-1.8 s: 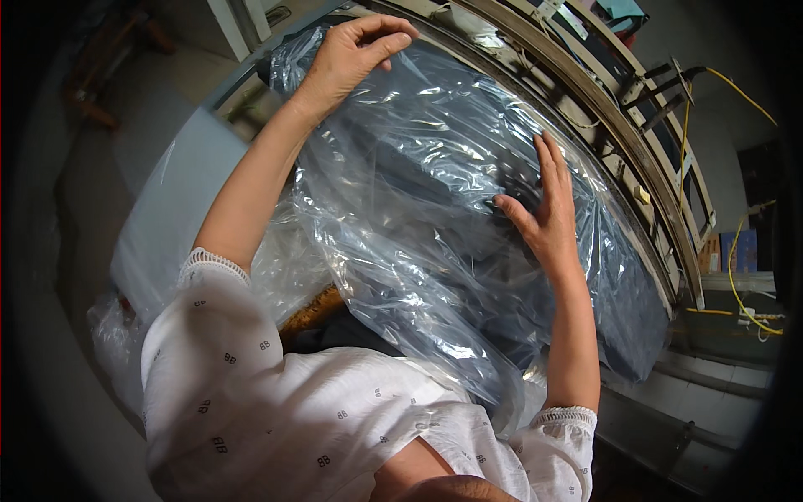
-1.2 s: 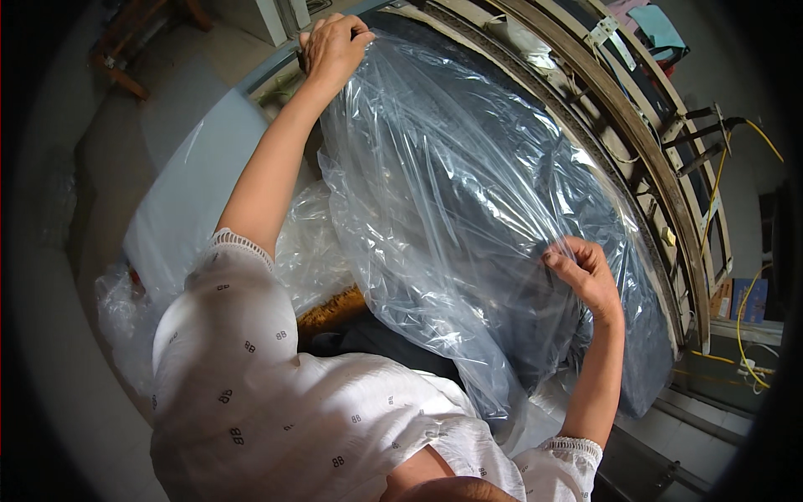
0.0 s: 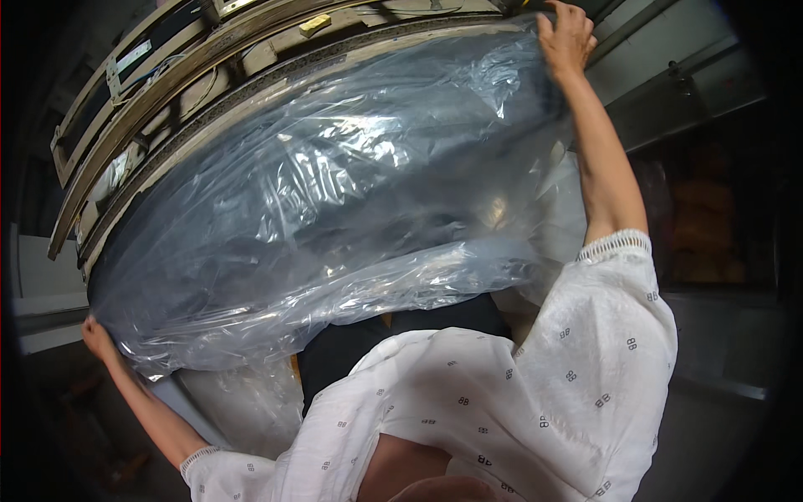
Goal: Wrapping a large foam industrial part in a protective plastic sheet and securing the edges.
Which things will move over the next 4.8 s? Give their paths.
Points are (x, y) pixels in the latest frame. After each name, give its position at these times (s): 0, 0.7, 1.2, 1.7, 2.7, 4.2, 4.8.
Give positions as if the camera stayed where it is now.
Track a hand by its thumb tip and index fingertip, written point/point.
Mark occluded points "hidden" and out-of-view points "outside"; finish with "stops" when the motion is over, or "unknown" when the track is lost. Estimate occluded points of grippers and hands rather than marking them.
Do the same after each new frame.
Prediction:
large clear plastic sheet: (345, 207) (372, 218) (306, 199) (286, 203) (315, 193) (418, 185) (396, 220)
left hand: (87, 316)/(85, 318) (96, 409)/(92, 402) (78, 259)/(84, 257) (97, 217)/(98, 220) (73, 289)/(74, 286) (149, 239)/(148, 236) (120, 329)/(119, 326)
right hand: (551, 14)/(557, 5) (466, 57)/(466, 46) outside (523, 17)/(527, 17) (518, 44)/(524, 37) (546, 61)/(554, 52) (522, 93)/(520, 76)

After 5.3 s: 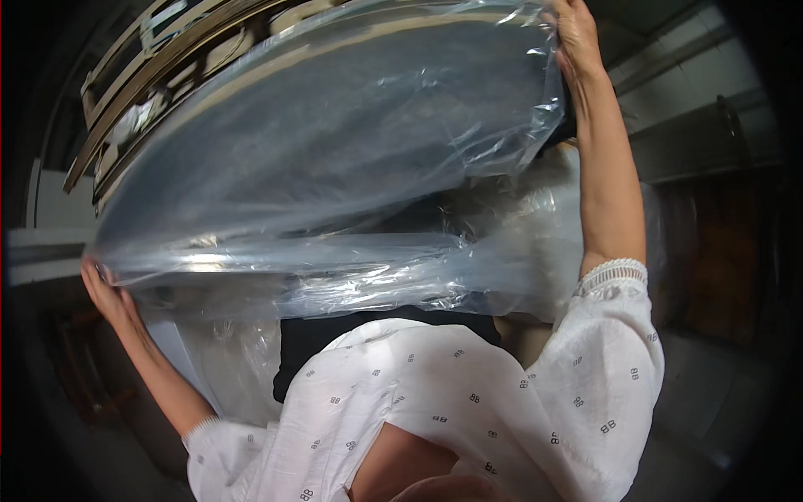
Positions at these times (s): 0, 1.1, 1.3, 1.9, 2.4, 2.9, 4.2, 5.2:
large clear plastic sheet: (351, 169) (313, 174) (305, 178) (282, 199) (279, 181) (231, 241) (298, 265) (225, 337)
left hand: (89, 267)/(89, 256) (99, 186)/(100, 194) (101, 192)/(103, 188) (230, 76)/(222, 68) (162, 328)/(147, 333) (161, 331)/(160, 326) (260, 293)/(231, 278) (198, 336)/(183, 331)
right hand: outside outside/(540, 4) (510, 6)/(527, 14) (397, 90)/(381, 58) (437, 78)/(430, 50) (267, 285)/(259, 274) (303, 285)/(275, 277) (253, 357)/(200, 327)

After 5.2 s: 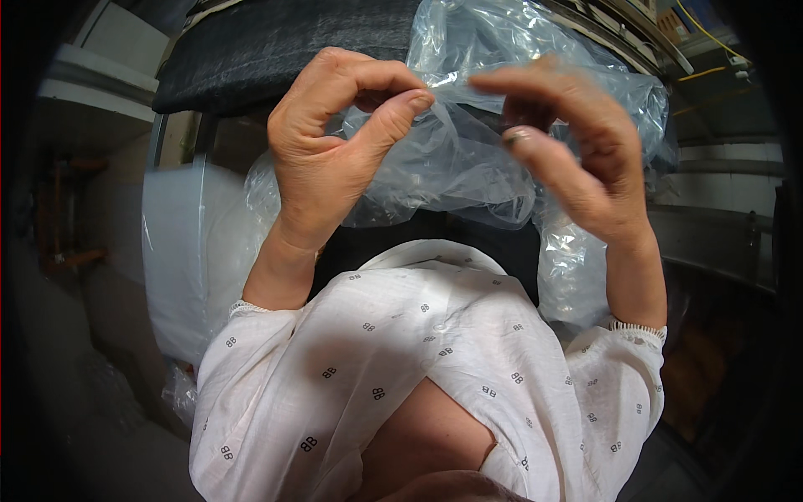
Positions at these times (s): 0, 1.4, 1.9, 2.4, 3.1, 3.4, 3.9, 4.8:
large clear plastic sheet: (483, 119) (482, 129) (557, 124) (489, 134) (420, 105) (359, 107) (476, 160) (491, 136)
left hand: (425, 109)/(418, 92) (199, 22)/(196, 22) (183, 48)/(177, 49) (165, 60)/(160, 60) (193, 13)/(194, 15) (188, 22)/(188, 26) (182, 23)/(179, 28) (153, 70)/(148, 71)
right hand: (522, 144)/(487, 91) (598, 329)/(601, 323) (746, 153)/(765, 153) (662, 115)/(664, 105) (284, 136)/(278, 101) (351, 217)/(351, 214) (684, 295)/(690, 274) (655, 122)/(668, 128)

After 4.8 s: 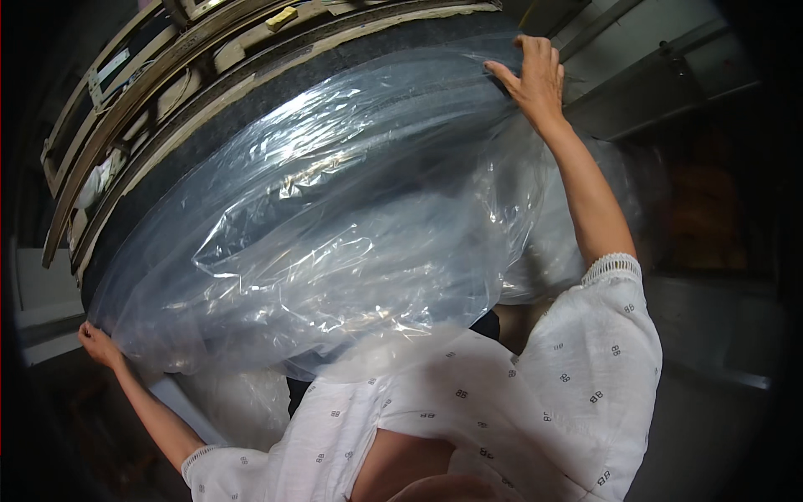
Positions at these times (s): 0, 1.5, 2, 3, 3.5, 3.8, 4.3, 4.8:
large clear plastic sheet: (339, 220) (281, 224) (271, 214) (235, 243) (258, 257) (263, 247) (272, 249) (344, 253)
left hand: (85, 323)/(82, 324) (76, 253)/(77, 250) (78, 260)/(77, 262) (70, 309)/(77, 304) (83, 325)/(83, 315) (77, 331)/(77, 319) (40, 346)/(40, 351) (402, 100)/(388, 87)
right hand: (499, 54)/(518, 46) outside outside (529, 26)/(524, 31) (542, 34)/(545, 45) (553, 38)/(546, 47) (424, 53)/(434, 64) (466, 98)/(473, 103)

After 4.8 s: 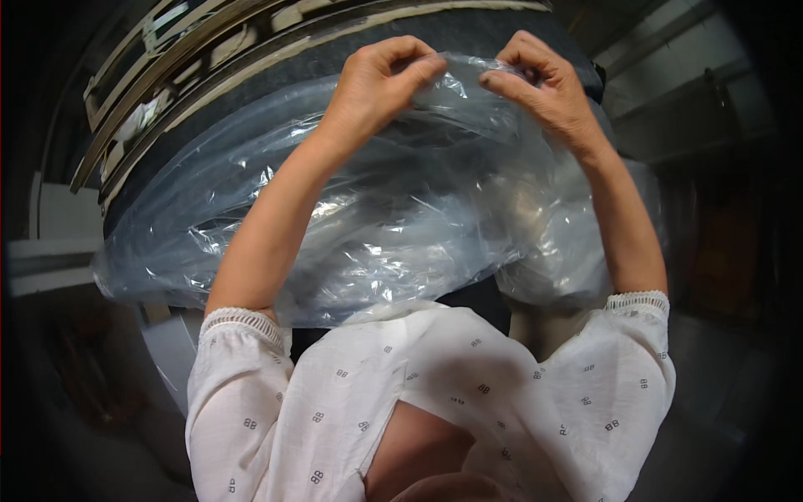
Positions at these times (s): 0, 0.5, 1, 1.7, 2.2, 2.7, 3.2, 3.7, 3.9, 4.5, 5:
large clear plastic sheet: (364, 201) (361, 242) (398, 185) (305, 230) (293, 251) (333, 228) (392, 178) (357, 216) (342, 238) (349, 237) (346, 191)
left hand: (438, 69)/(428, 59) (134, 196)/(136, 196) (117, 244)/(122, 245) (109, 207)/(114, 202) (106, 197)/(106, 199) (112, 185)/(114, 185) (127, 178)/(127, 178) (116, 222)/(115, 224) (115, 219)/(113, 221) (113, 220)/(112, 223) (109, 234)/(109, 231)
right hand: (496, 73)/(505, 81) (629, 266)/(631, 264) (585, 57)/(587, 36) (524, 12)/(526, 11) (391, 234)/(372, 223) (516, 209)/(487, 179) unknown

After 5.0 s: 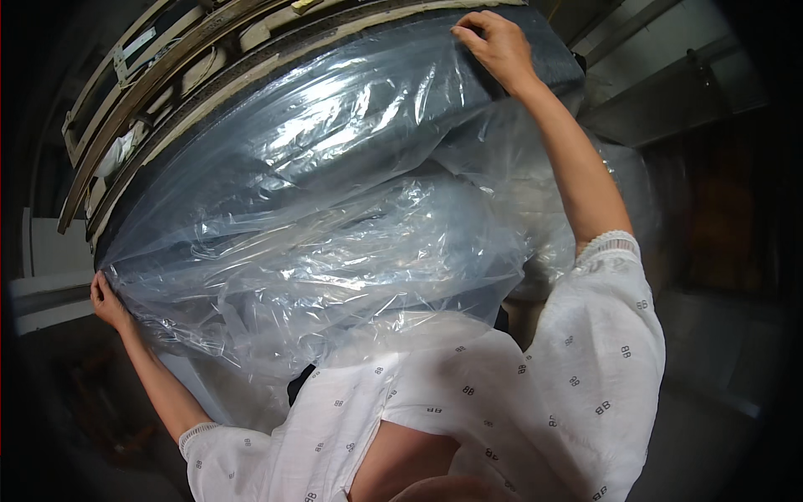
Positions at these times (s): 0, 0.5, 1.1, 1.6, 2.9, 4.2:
large clear plastic sheet: (333, 213) (325, 239) (309, 207) (311, 191) (296, 259) (234, 358)
left hand: (98, 277)/(98, 274) (105, 356)/(103, 347) (98, 216)/(100, 214) (97, 219)/(96, 227) (253, 121)/(243, 106) (197, 355)/(181, 363)
right hand: (460, 33)/(464, 29) (425, 20)/(432, 15) outside outside (311, 98)/(299, 81) (194, 322)/(182, 305)

